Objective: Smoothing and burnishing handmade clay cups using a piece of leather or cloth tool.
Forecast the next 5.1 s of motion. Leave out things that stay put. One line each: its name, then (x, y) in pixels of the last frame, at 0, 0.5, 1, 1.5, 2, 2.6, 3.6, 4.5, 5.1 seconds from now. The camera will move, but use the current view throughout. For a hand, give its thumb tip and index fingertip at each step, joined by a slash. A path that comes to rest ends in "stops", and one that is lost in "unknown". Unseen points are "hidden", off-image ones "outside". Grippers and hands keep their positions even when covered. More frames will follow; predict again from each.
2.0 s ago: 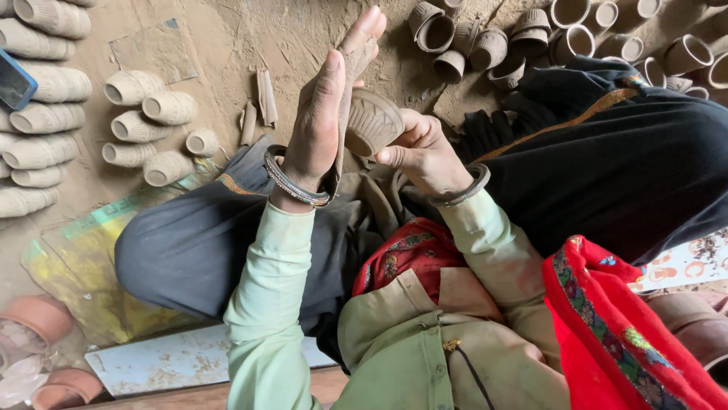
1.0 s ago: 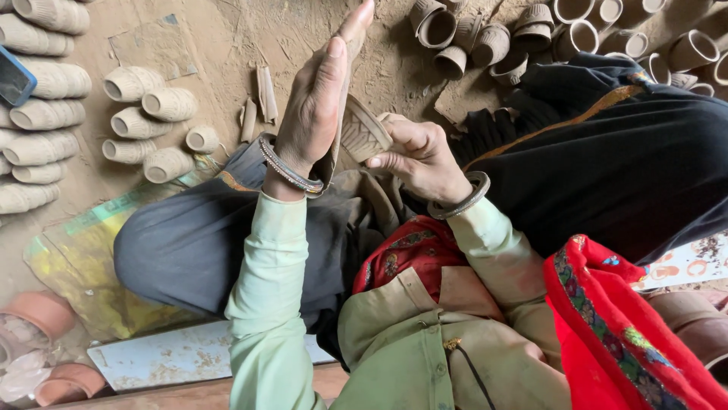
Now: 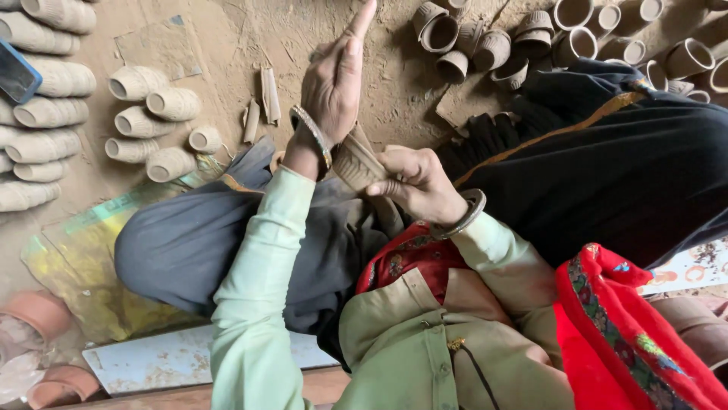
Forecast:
small patterned clay cup: (358, 161) (383, 159) (408, 162) (416, 153) (424, 143) (426, 135) (417, 130) (431, 102) (446, 104)
dusty leather-like smoothing sheet: (334, 121) (330, 116) (328, 110) (327, 106) (326, 101) (400, 173) (347, 94) (393, 90) (374, 110)
left hand: (355, 53)/(373, 9) (300, 73)/(338, 32) (411, 82)/(428, 32) (420, 83)/(435, 35) (289, 42)/outside (424, 61)/(437, 13) (312, 43)/outside (386, 85)/(388, 46) (432, 129)/(438, 103)
right hand: (368, 193)/(369, 176) (418, 150)/(397, 148) (433, 119)/(417, 150) (428, 120)/(411, 142) (445, 94)/(438, 116) (441, 96)/(416, 93) (435, 98)/(421, 104) (470, 80)/(435, 79) (481, 81)/(458, 86)

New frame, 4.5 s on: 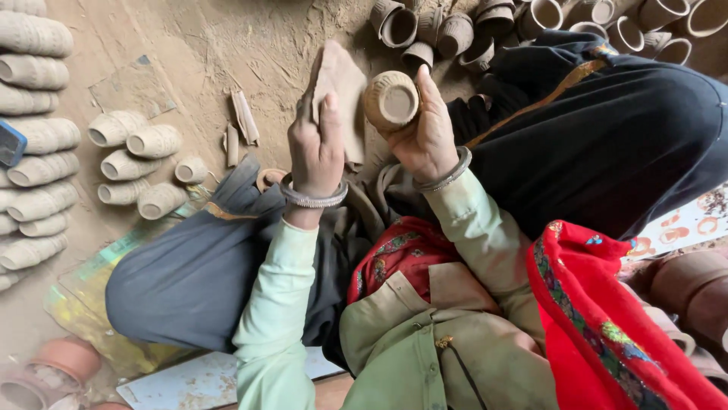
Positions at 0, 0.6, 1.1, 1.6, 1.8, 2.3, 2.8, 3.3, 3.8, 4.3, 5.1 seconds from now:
small patterned clay cup: (390, 101) (405, 101) (403, 108) (398, 105) (396, 105) (404, 111) (383, 106) (373, 89) (365, 92) (364, 101) (373, 103)
dusty leather-like smoothing sheet: (341, 100) (327, 123) (324, 123) (306, 118) (297, 93) (323, 103) (343, 116) (331, 104) (320, 95) (322, 96) (336, 103)
left hand: (332, 97)/(327, 58) (390, 131)/(389, 104) (392, 132)/(392, 108) (364, 106)/(362, 84) (305, 98)/(303, 74) (327, 113)/(319, 86) (333, 105)/(352, 111) (329, 108)/(336, 92) (324, 106)/(328, 72) (322, 111)/(328, 81) (365, 122)/(340, 74)
right hand: (424, 72)/(389, 77) (434, 72)/(413, 81) (428, 77)/(412, 87) (428, 73)/(411, 78) (425, 73)/(404, 76) (413, 77)/(399, 84) (407, 89)/(379, 87) (407, 87)/(377, 74) (389, 108)/(367, 86) (383, 121)/(366, 91) (372, 132)/(374, 119)

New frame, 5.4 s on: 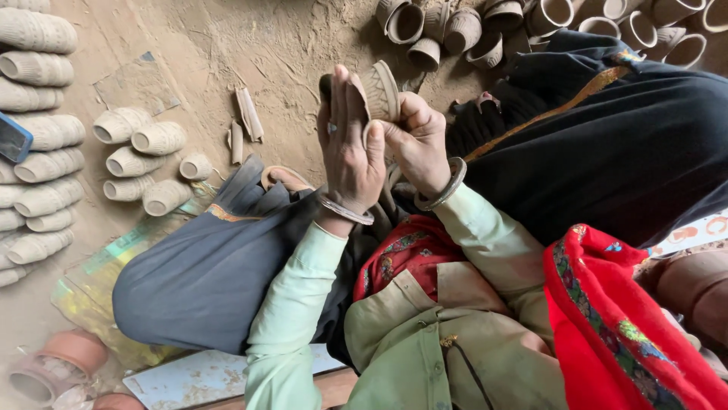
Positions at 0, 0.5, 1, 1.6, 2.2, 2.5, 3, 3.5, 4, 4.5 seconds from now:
small patterned clay cup: (380, 93) (370, 101) (377, 86) (385, 85) (381, 92) (370, 91) (385, 86) (386, 89) (384, 87) (361, 102)
dusty leather-like smoothing sheet: (355, 100) (327, 84) (343, 104) (317, 97) (328, 93) (306, 97) (306, 129) (314, 121) (318, 127) (269, 97)
left hand: (376, 123)/(351, 78) (335, 91)/(324, 48) (359, 124)/(328, 73) (372, 104)/(357, 70) (365, 107)/(355, 74) (323, 110)/(302, 66) (376, 119)/(364, 85) (378, 112)/(364, 77) (376, 113)/(360, 79) (266, 97)/(259, 63)
right hand: (375, 123)/(376, 108) (377, 129)/(375, 109) (393, 113)/(384, 80) (382, 116)/(382, 99) (382, 117)/(379, 96) (390, 114)/(377, 81) (389, 112)/(384, 85) (388, 110)/(383, 89) (386, 109)/(383, 87) (396, 120)/(361, 82)

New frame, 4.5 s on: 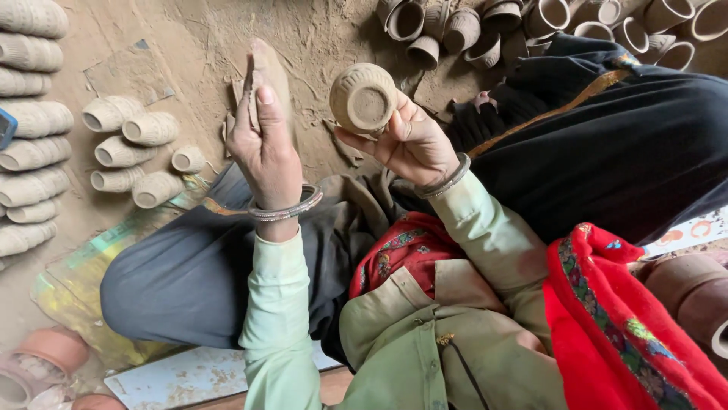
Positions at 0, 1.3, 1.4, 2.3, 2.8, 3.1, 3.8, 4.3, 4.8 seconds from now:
small patterned clay cup: (364, 98) (373, 151) (363, 158) (327, 178) hidden hidden hidden hidden hidden
dusty leather-like smoothing sheet: (271, 91) (202, 170) (185, 186) (263, 172) (223, 251) (290, 231) (304, 220) (297, 202) (292, 188)
left hand: (268, 91)/(261, 56) (186, 187)/(167, 119) (179, 212)/(144, 140) (311, 189)/(277, 128) (333, 242)/(354, 172) (299, 236)/(303, 159) (349, 227)/(349, 213) (311, 192)/(267, 155) (260, 138)/(261, 106)
right hand: (400, 117)/(365, 78) (372, 106)/(337, 164) (354, 116)/(327, 178) (316, 131)/(253, 132) (341, 212)/(374, 156) (316, 171)/(310, 115) (298, 158)/(280, 149) (298, 152)/(261, 157) (298, 150)/(307, 156)

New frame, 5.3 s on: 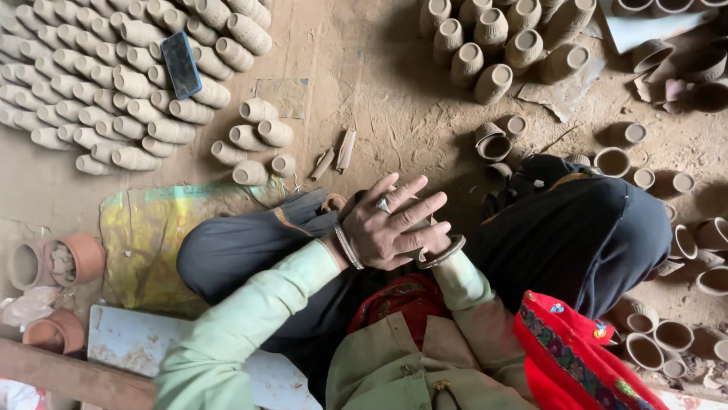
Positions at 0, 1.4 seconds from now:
dusty leather-like smoothing sheet: (366, 208) (385, 206)
left hand: (430, 250)/(450, 223) (460, 234)/(474, 196)
right hand: (404, 190)/(397, 193) (410, 192)/(397, 176)

